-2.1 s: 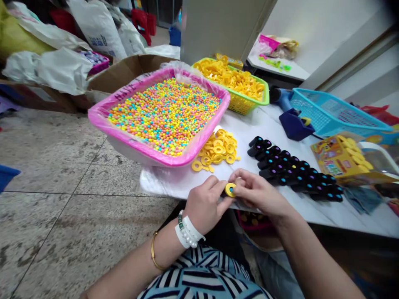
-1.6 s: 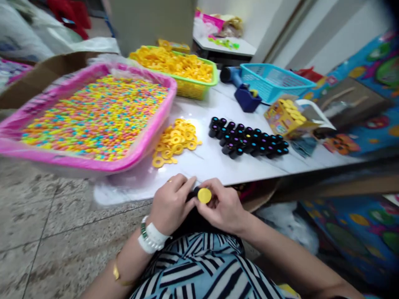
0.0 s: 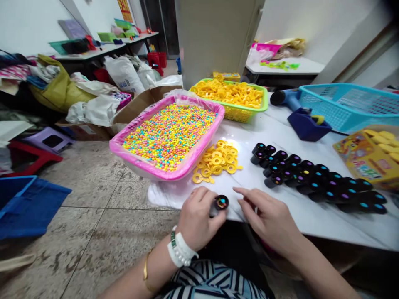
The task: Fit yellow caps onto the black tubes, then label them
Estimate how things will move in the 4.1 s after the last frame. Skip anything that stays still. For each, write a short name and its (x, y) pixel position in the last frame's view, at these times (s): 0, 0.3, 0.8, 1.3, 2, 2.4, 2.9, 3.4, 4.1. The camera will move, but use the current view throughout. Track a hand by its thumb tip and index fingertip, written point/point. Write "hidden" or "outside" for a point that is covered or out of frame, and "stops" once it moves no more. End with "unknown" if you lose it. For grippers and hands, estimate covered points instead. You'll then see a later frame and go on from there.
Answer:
black tube: (219, 204) (204, 203) (205, 192) (211, 204) (212, 198) (212, 198) (213, 198) (213, 198) (210, 198)
yellow cap: (216, 169) (216, 169) (221, 194) (217, 195) (211, 196) (212, 196) (215, 195) (214, 196) (212, 196)
left hand: (224, 208)/(222, 202) (207, 205)/(204, 200) (208, 198)/(208, 188) (216, 208)/(217, 196) (215, 204)/(214, 196) stops
right hand: (241, 200)/(232, 188) (224, 198)/(218, 187) (228, 207)/(218, 192) (216, 194)/(209, 181) (214, 202)/(213, 192) (215, 199)/(212, 190) (217, 194)/(215, 187) (214, 193)/(216, 189) (212, 193)/(217, 192)

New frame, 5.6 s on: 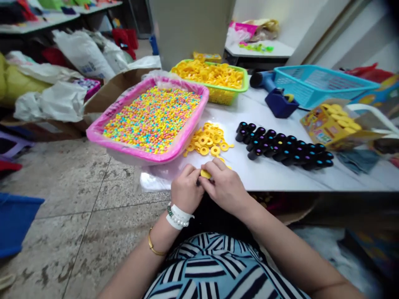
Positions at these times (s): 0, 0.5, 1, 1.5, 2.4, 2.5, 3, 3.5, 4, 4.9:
black tube: (200, 179) (281, 207) hidden hidden hidden hidden hidden hidden hidden hidden
yellow cap: (206, 174) (287, 205) hidden hidden hidden hidden hidden hidden hidden hidden
black tube: (254, 154) (254, 154) (254, 154) (254, 154) (242, 169) (243, 169) (243, 168) (245, 167) (246, 169) (242, 171)
yellow cap: (216, 151) (225, 158) (243, 168) (278, 174) (257, 160) (257, 160) (252, 162) (255, 162) (253, 165) (252, 164)
left hand: (204, 179)/(205, 181) (224, 171)/(225, 161) (236, 170)/(238, 172) (262, 162)/(251, 152) (250, 175)/(246, 168) (251, 175)/(246, 168) (255, 171)/(250, 166) (258, 170)/(251, 162) (253, 165)/(251, 163) (246, 174)/(247, 171)
right hand: (204, 177)/(204, 177) (280, 203)/(282, 203) (256, 188)/(256, 175) (272, 178)/(267, 175) (255, 158)/(253, 162) (254, 159)/(252, 164) (253, 162)/(256, 167) (254, 160)/(256, 164) (253, 159)/(257, 164) (252, 166)/(245, 157)

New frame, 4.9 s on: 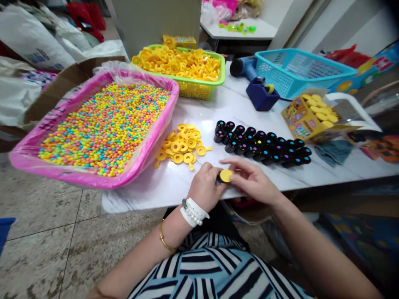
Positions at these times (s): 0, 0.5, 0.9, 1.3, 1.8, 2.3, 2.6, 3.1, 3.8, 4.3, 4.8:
black tube: (219, 179) (258, 215) hidden hidden hidden hidden hidden hidden hidden hidden hidden
yellow cap: (226, 175) (252, 210) hidden hidden hidden hidden hidden hidden hidden hidden hidden
black tube: (219, 136) (219, 136) (219, 136) (219, 136) (217, 136) (216, 178) (213, 180) (217, 181) (216, 183) (219, 180) (220, 179)
yellow cap: hidden hidden hidden (211, 153) (227, 179) (227, 186) (220, 177) (221, 179) (222, 180) (224, 176) (222, 172)
left hand: (223, 181)/(224, 178) (212, 183)/(210, 166) (206, 164)/(204, 154) (199, 162)/(205, 158) (220, 142)/(215, 135) (218, 184)/(217, 175) (218, 183)/(218, 177) (217, 171)/(215, 183) (223, 186)/(218, 183) (226, 186)/(227, 183) (229, 179)/(222, 188)
right hand: (227, 176)/(220, 164) (245, 213)/(246, 204) (251, 191)/(253, 192) (217, 175)/(214, 160) (222, 198)/(224, 180) (230, 190)/(223, 181) (218, 172)/(219, 174) (218, 170)/(224, 175) (222, 175)/(227, 177) (222, 174)/(228, 173) (232, 171)/(230, 171)

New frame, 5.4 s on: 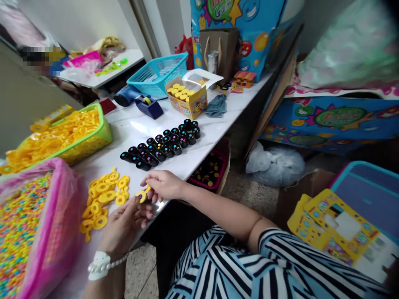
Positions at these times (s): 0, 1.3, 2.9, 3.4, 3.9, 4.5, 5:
black tube: (125, 156) (125, 156) (125, 156) (125, 156) (125, 156) (125, 156) (103, 193)
yellow cap: hidden hidden (125, 201) (125, 201) (125, 201) (125, 201) (140, 211)
left hand: (146, 198)/(149, 201) (143, 194)/(147, 199) (119, 229)/(124, 218) (119, 227)/(121, 217) (107, 232)/(116, 222) (133, 167)/(123, 159) (111, 197)/(104, 193)
right hand: (147, 183)/(142, 188) (139, 211)/(139, 197) unknown

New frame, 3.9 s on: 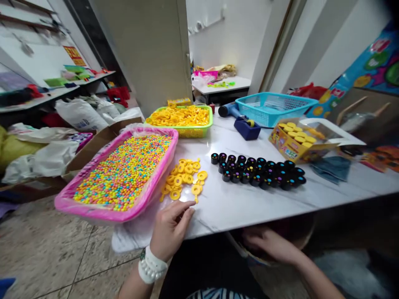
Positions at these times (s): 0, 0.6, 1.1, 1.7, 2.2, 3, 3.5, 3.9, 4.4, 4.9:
black tube: (214, 158) (214, 158) (202, 173) (194, 207) (194, 213) (197, 212) (196, 214) (196, 215) stops
yellow cap: (197, 190) (198, 188) (206, 207) (210, 204) (204, 206) (222, 203) (207, 204) (208, 207) (205, 207) (204, 209)
left hand: (194, 208)/(198, 204) (216, 165)/(212, 153) (203, 180)/(200, 173) (196, 214)/(195, 204) (196, 220)/(197, 210) (197, 219)/(197, 207) (198, 220)/(197, 208) (198, 219)/(197, 209) (195, 216)/(199, 211) (201, 217)/(199, 205)
right hand: (246, 244)/(247, 250) (193, 232)/(193, 199) (214, 237)/(201, 230) (208, 208)/(207, 205) (193, 203)/(201, 204) (216, 214)/(216, 202) (199, 205)/(203, 205) (199, 208)/(203, 205) (196, 208)/(203, 206) (195, 208)/(203, 207)

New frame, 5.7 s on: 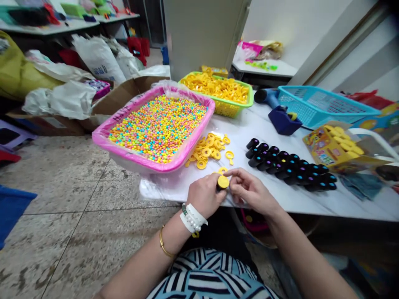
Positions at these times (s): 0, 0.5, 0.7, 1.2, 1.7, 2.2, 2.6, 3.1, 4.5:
black tube: (220, 187) (240, 212) (245, 215) hidden hidden hidden hidden hidden hidden
yellow cap: (223, 181) (240, 204) (254, 219) hidden hidden hidden hidden hidden hidden
black tube: (254, 161) (254, 161) (254, 161) (254, 161) (254, 161) (255, 159) (244, 188) (239, 188) (242, 192)
yellow cap: (195, 235) (195, 235) (195, 235) (195, 235) (254, 225) (261, 212) (264, 198) (246, 186) (249, 189)
left hand: (224, 190)/(222, 183) (233, 205)/(234, 195) (235, 222)/(243, 210) (192, 232)/(193, 232) (258, 210)/(253, 218) (259, 165)/(250, 159) (242, 194)/(242, 185) (246, 196)/(244, 188) (244, 197)/(240, 194)
right hand: (230, 184)/(227, 177) (235, 216)/(237, 198) (246, 223)/(247, 214) (252, 225)/(254, 219) (250, 219)/(244, 203) (264, 209)/(262, 201) (268, 195)/(262, 194) (245, 182)/(244, 182) (245, 192)/(242, 187)

